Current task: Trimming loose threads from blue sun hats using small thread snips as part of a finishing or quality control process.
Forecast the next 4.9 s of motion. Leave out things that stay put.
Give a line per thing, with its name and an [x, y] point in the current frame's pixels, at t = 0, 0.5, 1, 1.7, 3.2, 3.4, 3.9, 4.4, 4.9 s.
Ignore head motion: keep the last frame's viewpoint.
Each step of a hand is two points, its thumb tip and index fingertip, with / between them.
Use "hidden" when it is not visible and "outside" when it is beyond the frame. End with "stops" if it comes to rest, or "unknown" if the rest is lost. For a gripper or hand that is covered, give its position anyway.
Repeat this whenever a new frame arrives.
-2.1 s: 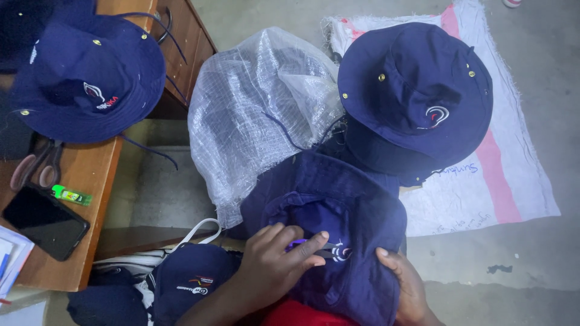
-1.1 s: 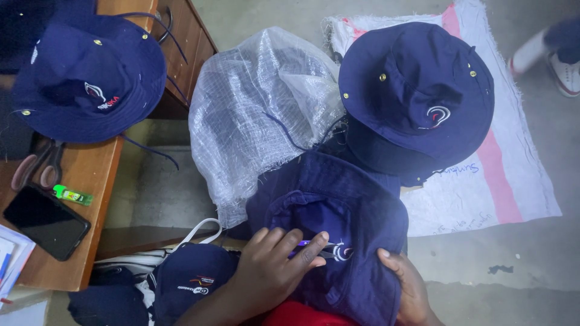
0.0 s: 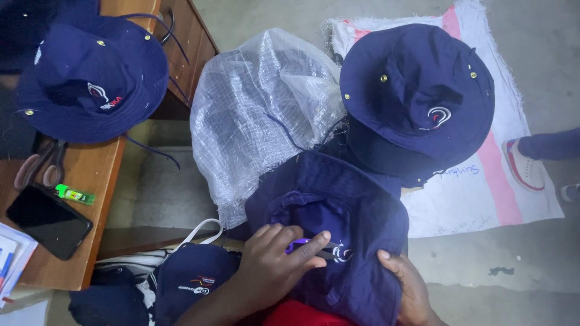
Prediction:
purple thread snips: [312, 246] [316, 245] [316, 244] [311, 249] [269, 270] [270, 291] [335, 315] [296, 245] [297, 237]
navy embroidered sun hat: [328, 234] [329, 234] [330, 233] [327, 234] [311, 252] [282, 218] [306, 234] [330, 219] [331, 212]
left hand: [325, 263]/[327, 236] [329, 261]/[330, 235] [330, 261]/[330, 234] [327, 260]/[326, 241] [293, 242]/[287, 221] [274, 250]/[262, 248] [355, 313]/[343, 311] [308, 233]/[308, 202] [310, 228]/[307, 196]
right hand: [379, 253]/[356, 244] [379, 251]/[355, 245] [379, 253]/[357, 238] [378, 256]/[363, 238] [360, 250]/[339, 245] [380, 206]/[368, 198] [362, 232]/[330, 249] [346, 231]/[334, 210] [346, 225]/[345, 198]

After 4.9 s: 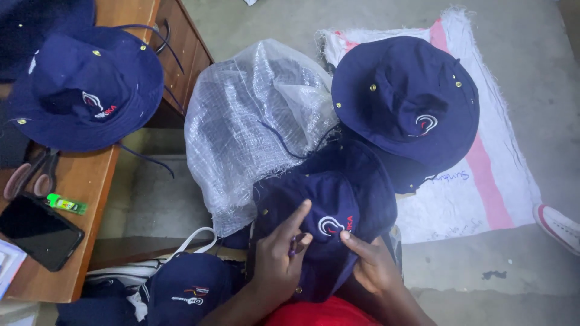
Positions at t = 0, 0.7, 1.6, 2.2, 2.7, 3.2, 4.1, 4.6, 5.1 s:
purple thread snips: [295, 245] [322, 256] [318, 255] [318, 252] [318, 253] [316, 254] [310, 256] [313, 253] [297, 247]
navy embroidered sun hat: [328, 219] [343, 207] [349, 205] [349, 207] [349, 208] [347, 209] [347, 211] [345, 213] [337, 217]
left hand: [308, 235]/[304, 204] [333, 256]/[325, 231] [329, 255]/[322, 230] [331, 255]/[326, 233] [328, 253]/[322, 233] [324, 255]/[324, 232] [321, 256]/[324, 230] [321, 254]/[316, 228] [308, 235]/[313, 238]
right hand: [342, 232]/[341, 205] [350, 236]/[340, 225] [348, 242]/[338, 237] [352, 237]/[341, 228] [352, 238]/[343, 226] [352, 238]/[345, 225] [351, 240]/[339, 232] [353, 239]/[338, 225] [345, 245]/[332, 238]

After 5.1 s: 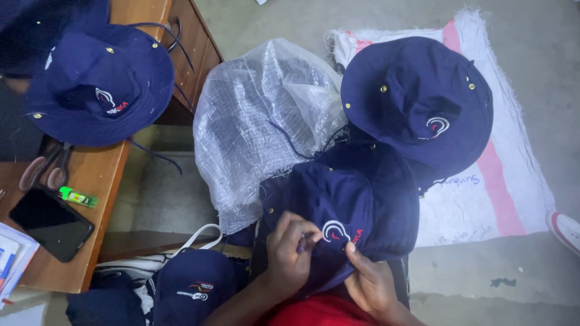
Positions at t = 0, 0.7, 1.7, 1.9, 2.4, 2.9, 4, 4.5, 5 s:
purple thread snips: [302, 245] [314, 245] [318, 241] [320, 245] [306, 238] [316, 278] [334, 225] [268, 255] [261, 224]
navy embroidered sun hat: [343, 216] [350, 206] [351, 206] [348, 212] [350, 223] [342, 220] [420, 84] [418, 88] [418, 88]
navy embroidered sun hat: hidden hidden hidden hidden hidden hidden [328, 189] [318, 227] [270, 189]
left hand: [313, 232]/[318, 235] [319, 248]/[315, 221] [321, 245]/[319, 225] [322, 246]/[324, 227] [311, 244]/[328, 233] [342, 270]/[342, 262] [343, 241]/[339, 205] [294, 249]/[287, 248] [223, 203]/[242, 180]
right hand: [350, 244]/[338, 237] [358, 236]/[342, 225] [354, 245]/[341, 238] [356, 239]/[344, 226] [361, 239]/[356, 211] [363, 233]/[356, 219] [437, 123]/[430, 112] [371, 218]/[366, 211] [310, 271]/[297, 247]

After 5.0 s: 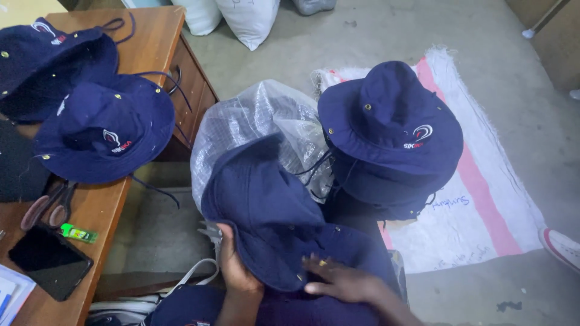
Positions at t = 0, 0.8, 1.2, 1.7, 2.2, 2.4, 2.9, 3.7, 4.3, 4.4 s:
purple thread snips: [260, 248] [253, 225] [333, 305] [298, 281] [310, 262] [312, 254] [303, 246] [308, 243] stops
navy embroidered sun hat: [267, 216] [328, 239] [320, 242] [327, 241] stops
left hand: [223, 229]/[241, 206] [263, 222]/[270, 224] [346, 296]/[354, 266] [317, 280]/[321, 240] [310, 260]/[315, 228] [315, 257]/[314, 228] [311, 253]/[318, 239] [315, 254]/[323, 239] [320, 254]/[319, 247] [318, 254]/[318, 243]
right hand: [309, 292]/[296, 270] [359, 253]/[328, 255] [381, 239]/[338, 234] [354, 259]/[352, 231] [351, 242]/[348, 227] [346, 249]/[344, 227] [345, 252]/[344, 229] [344, 253]/[344, 228] [339, 257]/[337, 236] [340, 258]/[339, 236]

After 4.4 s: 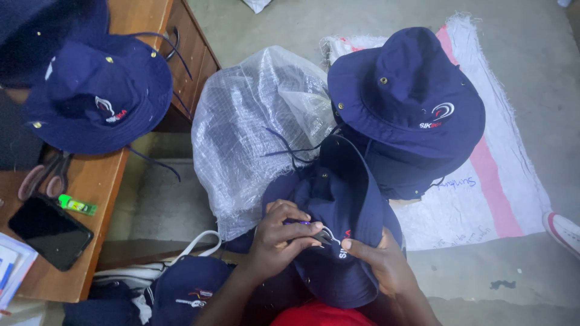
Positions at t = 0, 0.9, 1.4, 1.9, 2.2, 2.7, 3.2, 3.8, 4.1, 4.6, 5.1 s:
left hand: [319, 238]/[319, 228] [322, 230]/[323, 222] [328, 245]/[332, 229] [325, 245]/[329, 229] [325, 246]/[330, 228] [328, 242]/[332, 229] [329, 240]/[333, 232] [330, 242]/[334, 229] [330, 243]/[333, 228] [335, 247]/[338, 231] [331, 241]/[334, 234]
right hand: [341, 242]/[341, 219] [346, 242]/[347, 216] [361, 228]/[348, 211] [362, 225]/[355, 208] [363, 224]/[356, 208] [359, 226]/[353, 208] [361, 227]/[356, 208] [363, 225]/[355, 208] [363, 226]/[355, 208] [359, 227]/[351, 214] [360, 228]/[352, 215]

